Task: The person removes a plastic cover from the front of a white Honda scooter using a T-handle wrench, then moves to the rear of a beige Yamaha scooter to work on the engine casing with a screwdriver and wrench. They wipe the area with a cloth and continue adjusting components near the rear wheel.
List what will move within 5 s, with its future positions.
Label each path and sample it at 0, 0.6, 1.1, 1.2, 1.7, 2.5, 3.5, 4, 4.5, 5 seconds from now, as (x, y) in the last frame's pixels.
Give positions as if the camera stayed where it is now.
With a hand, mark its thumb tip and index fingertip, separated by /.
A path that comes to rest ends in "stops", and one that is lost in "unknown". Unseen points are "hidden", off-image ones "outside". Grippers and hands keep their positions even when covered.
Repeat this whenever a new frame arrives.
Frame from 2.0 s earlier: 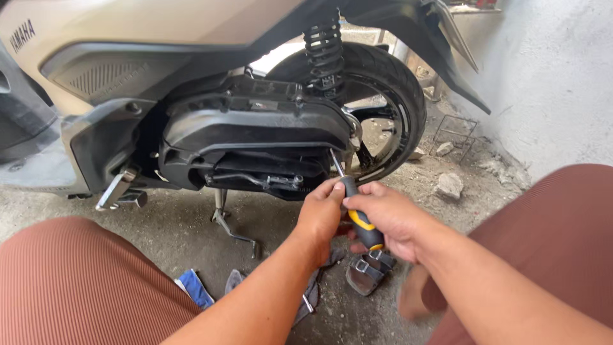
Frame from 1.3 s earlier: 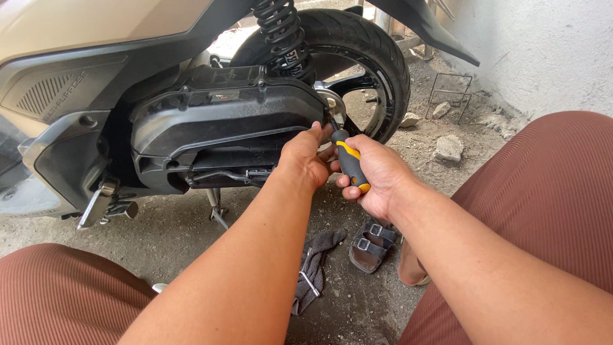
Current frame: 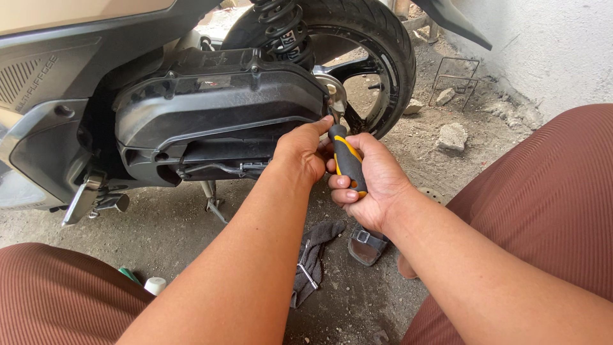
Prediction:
black and yellow screwdriver: (344, 151) (341, 132) (337, 129) (337, 130) (340, 132) (331, 131) (321, 152) (324, 152) (324, 153) (317, 162)
Y-shaped metal socket wrench: (302, 268) (302, 268) (302, 268) (302, 268) (302, 268) (302, 268) (302, 268) (296, 165) (283, 145) (289, 157)
gray cloth rag: (310, 261) (310, 261) (310, 261) (310, 261) (310, 261) (310, 261) (310, 261) (298, 180) (311, 178) (307, 176)
left hand: (327, 116)/(331, 124) (324, 96)/(327, 107) (322, 94)/(324, 107) (322, 95)/(323, 108) (322, 104)/(333, 120) (325, 96)/(330, 108) (296, 193)/(295, 188) (292, 173)/(291, 173) (291, 151)/(293, 153) (300, 181)/(301, 175)
right hand: (348, 139)/(335, 148) (343, 115)/(331, 127) (340, 114)/(327, 126) (339, 115)/(325, 126) (339, 107)/(327, 125) (332, 104)/(320, 126) (313, 146)/(315, 150) (310, 148)/(315, 150) (307, 142)/(309, 141) (285, 148)/(294, 159)

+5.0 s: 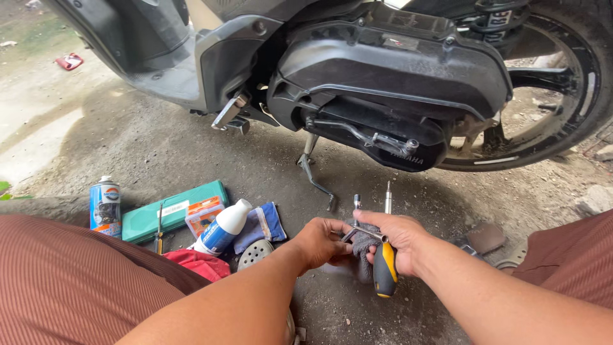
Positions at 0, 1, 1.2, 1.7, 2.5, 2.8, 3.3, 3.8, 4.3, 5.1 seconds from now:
black and yellow screwdriver: (386, 249) (405, 258) (403, 258) (396, 264) (390, 259) (447, 232) (540, 195) (549, 199) (528, 195) (534, 196)
Y-shaped metal socket wrench: (356, 228) (401, 227) (409, 228) (418, 241) (425, 231) (507, 208) (558, 177) (582, 182) (572, 169) (570, 171)
gray cloth rag: (362, 249) (321, 215) (337, 243) (331, 128) (389, 105) (347, 97) (393, 111) (269, 89) (314, 79) (308, 106)
left hand: (352, 250)/(356, 243) (317, 200)/(322, 204) (289, 175)/(304, 187) (252, 77)/(264, 85) (441, 100)/(436, 83) (317, 71)/(311, 62) (466, 167)/(473, 125) (266, 75)/(231, 82) (349, 64)/(323, 68) (320, 105)/(296, 74)
right hand: (357, 211)/(360, 227) (405, 212)/(397, 222) (404, 211)/(397, 223) (399, 216)/(393, 223) (396, 206)/(387, 218) (458, 175)/(439, 190) (557, 129)/(525, 143) (567, 133)/(534, 149) (552, 129)/(526, 146) (540, 126)/(509, 145)

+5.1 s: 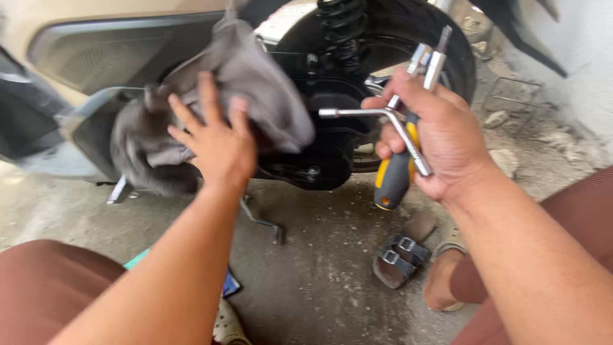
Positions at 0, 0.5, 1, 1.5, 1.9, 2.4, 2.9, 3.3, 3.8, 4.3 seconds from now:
black and yellow screwdriver: (410, 134) (383, 134) (398, 159) (382, 174) (363, 210) (373, 230) (364, 225) (334, 228) (312, 245) (312, 245)
Y-shaped metal socket wrench: (390, 112) (385, 97) (402, 110) (383, 130) (361, 176) (358, 213) (346, 211) (296, 231) (285, 221) (294, 241)
gray cloth rag: (220, 110) (254, 138) (375, 178) (298, 188) (312, 238) (289, 242) (303, 244) stops
left hand: (237, 105)/(205, 82) (352, 114)/(347, 86) (377, 181)/(378, 170) (287, 170)/(299, 179) (307, 212)/(298, 201) (283, 211)/(274, 228) (336, 276)/(321, 238) (293, 245)/(296, 249) (286, 231)/(288, 232) (284, 249)/(288, 244)
right hand: (406, 71)/(392, 95) (406, 62)/(394, 82) (413, 73)/(402, 94) (392, 101)/(386, 119) (356, 149)/(358, 165) (335, 197)/(344, 205) (328, 194)/(336, 204) (314, 206)/(322, 214) (318, 193)/(321, 196) (327, 217)/(327, 218)

